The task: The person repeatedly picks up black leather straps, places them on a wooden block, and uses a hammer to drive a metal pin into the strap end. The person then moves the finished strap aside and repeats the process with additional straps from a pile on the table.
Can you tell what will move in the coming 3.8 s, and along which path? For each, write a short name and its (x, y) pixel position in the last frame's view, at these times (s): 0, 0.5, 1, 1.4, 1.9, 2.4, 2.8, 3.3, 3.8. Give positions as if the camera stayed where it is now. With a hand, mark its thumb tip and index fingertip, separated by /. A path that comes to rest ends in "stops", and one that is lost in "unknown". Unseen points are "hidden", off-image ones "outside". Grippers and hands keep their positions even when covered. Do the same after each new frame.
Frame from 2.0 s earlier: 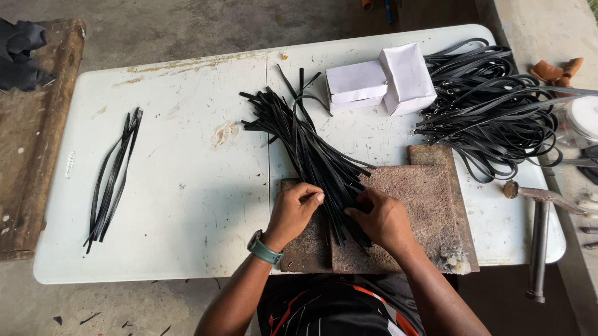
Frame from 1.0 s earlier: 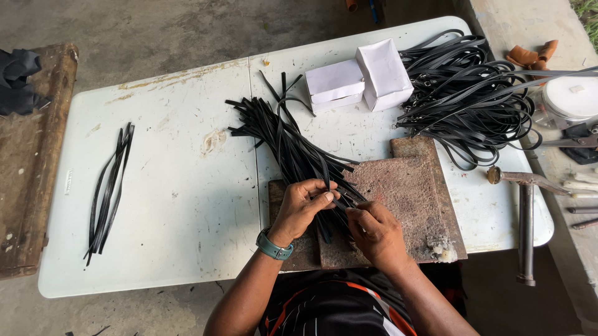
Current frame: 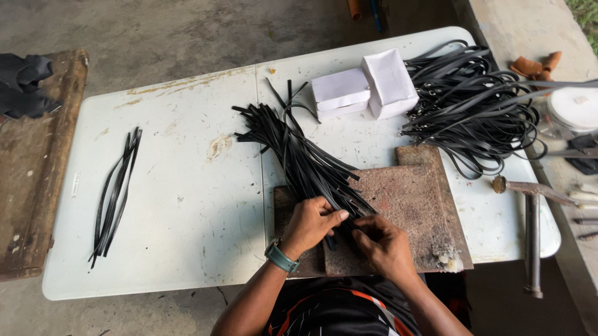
bundle of black leather straps: (305, 166) (311, 170) (284, 179) (266, 172) (249, 127) (306, 153) (308, 165) (306, 157) (306, 157)
left hand: (343, 212)/(336, 216) (272, 145)/(319, 134) (248, 181)/(245, 177) (264, 202)/(273, 194) (271, 132)/(269, 109) (325, 150)/(327, 150) (304, 164)/(289, 179) (324, 195)/(324, 195) (360, 190)/(369, 186)
right hand: (356, 234)/(358, 225) (376, 236)/(380, 228) (382, 232)/(385, 225) (333, 235)/(324, 208) (287, 200)/(285, 169) (354, 211)/(364, 186) (376, 230)/(378, 205) (351, 212)/(360, 195) (374, 222)/(379, 213)

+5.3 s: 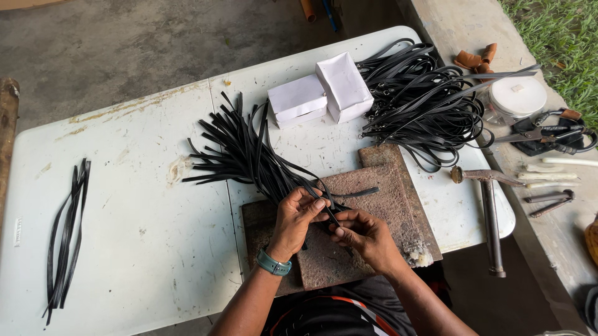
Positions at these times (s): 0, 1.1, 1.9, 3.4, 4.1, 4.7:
bundle of black leather straps: (264, 168) (264, 168) (264, 168) (264, 168) (264, 168) (282, 179)
left hand: (321, 201)/(321, 195) (269, 205)/(261, 200) (286, 211)/(285, 208) (266, 207)/(259, 198) (258, 195)/(278, 158) (259, 185)/(295, 162)
right hand: (340, 230)/(337, 218) (359, 219)/(371, 204) (306, 208)/(311, 201) (333, 190)/(334, 193) (344, 207)/(342, 213) (342, 210)/(341, 215)

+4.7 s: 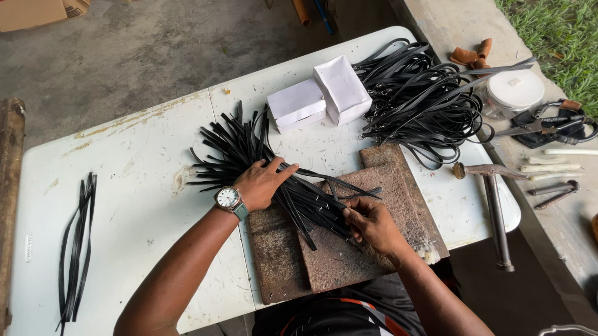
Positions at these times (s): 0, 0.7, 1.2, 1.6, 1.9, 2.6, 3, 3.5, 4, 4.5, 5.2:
bundle of black leather straps: (285, 182) (268, 181) (269, 180) (274, 180) (279, 180) (238, 123) (268, 170) (278, 180) stops
left hand: (262, 189)/(297, 165) (275, 219)/(266, 196) (280, 231)/(273, 216) (278, 217)/(276, 175) (273, 194)/(313, 169) (256, 143)/(256, 139) (286, 161)/(292, 160) (280, 156)/(282, 159) (263, 173)/(254, 184) (301, 210)/(302, 214) (325, 206)/(323, 204)
right hand: (346, 211)/(345, 215) (349, 214)/(347, 214) (347, 216)/(346, 217) (359, 217)/(359, 218) (354, 215)/(354, 217) (384, 184)/(360, 178) (285, 222)/(293, 186) (322, 231)/(326, 189) (356, 226)/(364, 197) (323, 227)/(324, 220) (344, 221)/(336, 218)

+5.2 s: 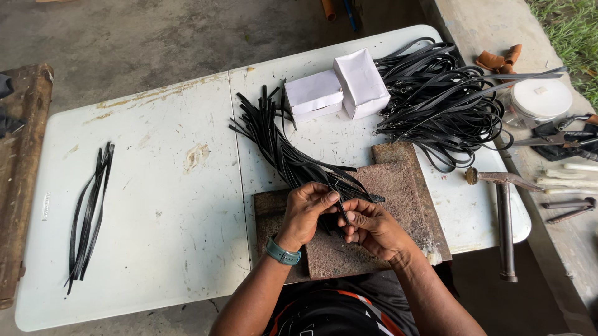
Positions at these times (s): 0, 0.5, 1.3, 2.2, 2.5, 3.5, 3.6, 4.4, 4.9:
bundle of black leather straps: (292, 163) (292, 163) (303, 171) (314, 165) (314, 165) (314, 165) (314, 165) (303, 167) (300, 174)
thin metal punch: (569, 215) (569, 215) (569, 215) (569, 215) (573, 203) (443, 208) (438, 204) hidden hidden
square reddish-brown block: (361, 220) (361, 220) (361, 220) (361, 220) (361, 220) (361, 220) (367, 219) (346, 213) (346, 213)
dark worn wooden base board: (271, 229) (271, 229) (271, 229) (271, 229) (271, 229) (271, 229) (278, 267) (260, 258) (260, 258)
left hand: (333, 195)/(331, 194) (332, 196)/(331, 194) (303, 175)/(274, 159) (307, 182)/(286, 162) (299, 184)/(283, 170) (291, 189)/(285, 185) (292, 189)/(286, 185) (287, 150)/(246, 145) (303, 148)/(266, 126)
right hand: (350, 212)/(342, 208) (349, 214)/(344, 208) (347, 169)/(345, 158) (507, 219)/(503, 194) (575, 213)/(563, 202) (431, 210)/(444, 198) (421, 209)/(436, 197) (354, 149)/(354, 142) (326, 171)/(327, 182)

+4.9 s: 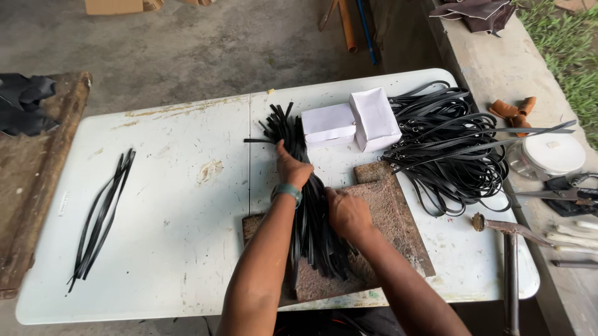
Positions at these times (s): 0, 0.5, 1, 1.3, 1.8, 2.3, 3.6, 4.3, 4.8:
bundle of black leather straps: (306, 191) (312, 192) (286, 212) (289, 213) (292, 212) (256, 197) (285, 173) (308, 184) (303, 177)
left hand: (312, 166)/(279, 142) (314, 165)/(287, 149) (282, 186)/(258, 162) (287, 188)/(266, 164) (293, 183)/(272, 169) (257, 160)/(246, 137) (282, 143)/(284, 144) (291, 177)/(328, 170) (307, 208)/(298, 192)
right hand: (332, 192)/(332, 202) (350, 209)/(342, 196) (326, 237)/(322, 218) (317, 215)/(336, 211) (292, 190)/(295, 190) (412, 196)/(408, 180) (274, 190)/(284, 162) (350, 237)/(353, 205) (337, 229)/(337, 211)

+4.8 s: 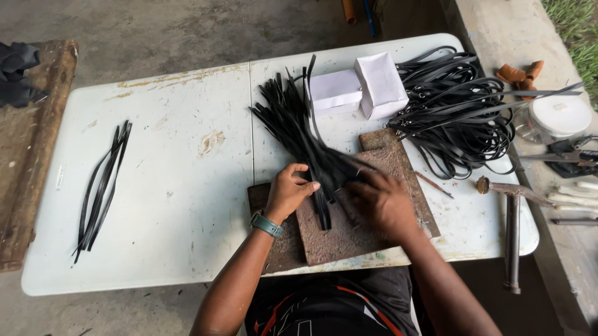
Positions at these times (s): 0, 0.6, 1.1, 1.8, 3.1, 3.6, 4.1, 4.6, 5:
bundle of black leather straps: (313, 151) (323, 154) (321, 149) (327, 147) stops
single black leather strap: hidden (321, 197) (307, 191) (324, 192) (323, 189) (323, 183) (324, 180) (323, 180) (309, 184)
thin metal punch: (434, 185) (434, 185) (434, 185) (434, 185) (328, 222) (329, 220) (328, 207) (326, 204) hidden
left hand: (318, 182)/(308, 166) (314, 184)/(311, 185) (311, 191)/(314, 181) (328, 193)/(319, 184) (332, 229)/(326, 219) (333, 230)/(322, 220) (329, 209)/(321, 214) (332, 209)/(325, 214) (328, 212)/(327, 215)
right hand: (349, 200)/(348, 183) (343, 208)/(336, 197) (361, 192)/(348, 184) (450, 186)/(452, 184) (343, 258)/(338, 234) (340, 257)/(336, 234) (331, 257)/(333, 227) (330, 254)/(336, 228) (331, 221)/(333, 215)

